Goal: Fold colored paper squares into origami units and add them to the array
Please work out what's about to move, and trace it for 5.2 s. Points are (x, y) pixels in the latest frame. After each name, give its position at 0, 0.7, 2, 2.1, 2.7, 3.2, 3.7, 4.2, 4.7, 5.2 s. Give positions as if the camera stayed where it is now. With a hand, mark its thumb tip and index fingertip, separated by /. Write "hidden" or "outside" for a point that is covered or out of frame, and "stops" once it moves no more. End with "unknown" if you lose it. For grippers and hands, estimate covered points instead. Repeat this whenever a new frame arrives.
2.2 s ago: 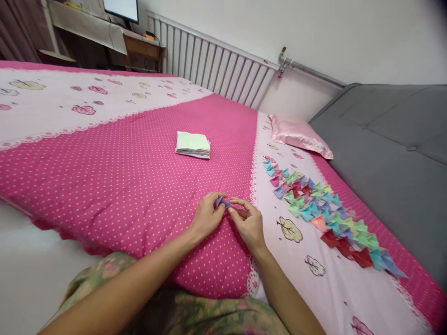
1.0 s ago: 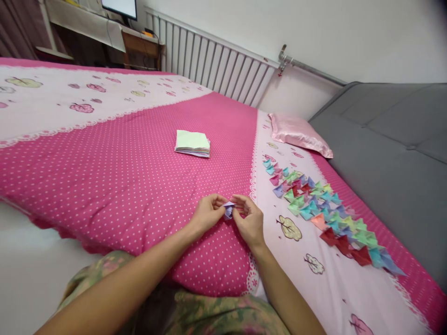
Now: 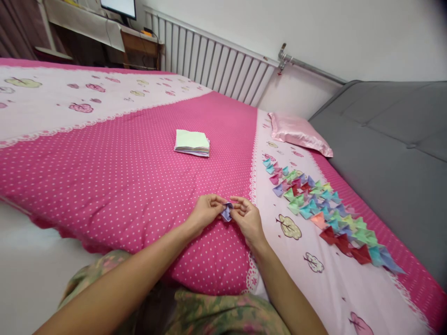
left hand: (228, 207)/(228, 205) (226, 211)/(227, 211) (226, 209)/(225, 210) (226, 209)/(225, 210) (220, 201)/(223, 193) (219, 201)/(222, 191) (218, 202)/(222, 191) (221, 205)/(223, 193) (222, 206)/(225, 194) (223, 205)/(227, 194)
right hand: (228, 209)/(231, 199) (232, 208)/(226, 205) (226, 213)/(229, 205) (225, 213)/(229, 205) (231, 206)/(229, 205) (228, 208)/(226, 205) (227, 209)/(226, 209) (226, 208)/(227, 202) stops

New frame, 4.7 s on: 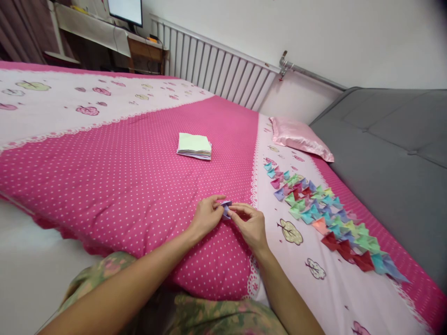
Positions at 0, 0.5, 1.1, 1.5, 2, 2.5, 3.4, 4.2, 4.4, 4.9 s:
purple origami unit: (226, 210) (228, 209) (226, 211) (226, 211) (225, 208) (222, 204) (228, 200) (329, 225) (325, 225) (320, 225)
left hand: (224, 210)/(227, 198) (225, 208)/(229, 198) (226, 211)/(229, 198) (227, 211)/(229, 198) (226, 208)/(227, 197) (219, 204)/(225, 199) (221, 194)/(225, 194) (220, 198)/(213, 190) stops
right hand: (231, 211)/(228, 207) (232, 210)/(230, 208) (230, 212)/(229, 212) (230, 213)/(229, 212) (231, 211)/(229, 207) (234, 213)/(233, 206) (232, 208)/(229, 206) (329, 237)/(324, 234) (327, 232)/(322, 230) (322, 229)/(318, 226)

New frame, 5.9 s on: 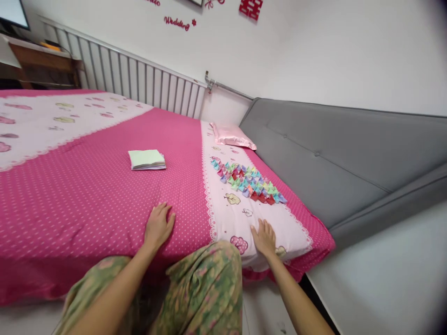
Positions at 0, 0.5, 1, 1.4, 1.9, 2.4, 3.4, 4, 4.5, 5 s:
left hand: (173, 214)/(170, 207) (129, 228)/(118, 213) (123, 232)/(112, 216) (121, 233)/(109, 217) (119, 232)/(108, 215) (117, 232)/(107, 215) (178, 154)/(177, 154) (166, 170)/(165, 170) stops
right hand: (252, 228)/(260, 221) (248, 239)/(259, 225) (255, 264)/(258, 231) (252, 263)/(257, 230) (251, 262)/(255, 229) (249, 262)/(254, 228) (242, 211)/(238, 204) (163, 160)/(164, 164) (160, 163)/(162, 166) (162, 164)/(158, 161)

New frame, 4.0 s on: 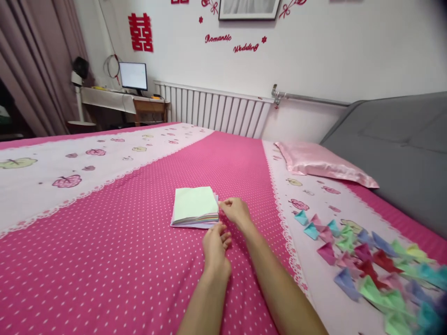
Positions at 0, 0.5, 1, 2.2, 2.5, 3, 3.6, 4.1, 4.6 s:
pale green paper square: (195, 202) (195, 202) (195, 203) (254, 219) (265, 231) (278, 236) (267, 234) (265, 237) (272, 233)
right hand: (220, 202)/(221, 207) (216, 207)/(218, 209) (218, 209)/(214, 202) (287, 234)/(275, 229) (289, 250)/(279, 252) (290, 225)/(290, 201) (260, 234)/(259, 219) (269, 230)/(276, 218) (256, 246)/(245, 226)

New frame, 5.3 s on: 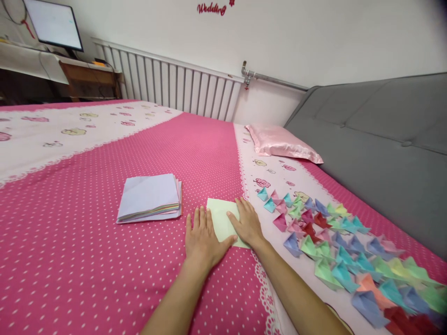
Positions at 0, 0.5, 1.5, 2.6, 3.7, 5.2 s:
pale green paper square: (227, 222) (231, 223) (228, 220) (224, 220) (222, 226) (287, 233)
left hand: (235, 234)/(208, 209) (222, 210)/(205, 200) (221, 207)/(207, 194) (222, 231)/(223, 211) (216, 222)/(201, 208) (271, 225)/(249, 197)
right hand: (230, 212)/(237, 199) (244, 207)/(242, 200) (236, 216)/(239, 208) (216, 227)/(215, 208) (225, 217)/(236, 204) (308, 245)/(302, 228)

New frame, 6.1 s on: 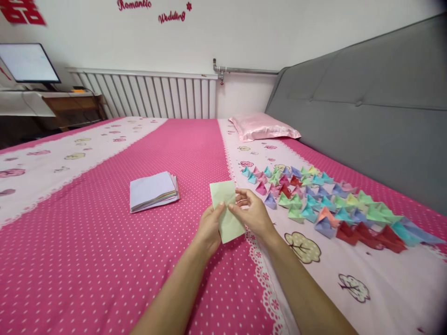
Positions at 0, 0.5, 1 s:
pale green paper square: (228, 211) (242, 222) (238, 204)
left hand: (228, 201)/(234, 200) (245, 216)/(251, 219) (229, 202)/(231, 205)
right hand: (229, 204)/(234, 191) (241, 200)/(241, 198) (255, 191)/(256, 189)

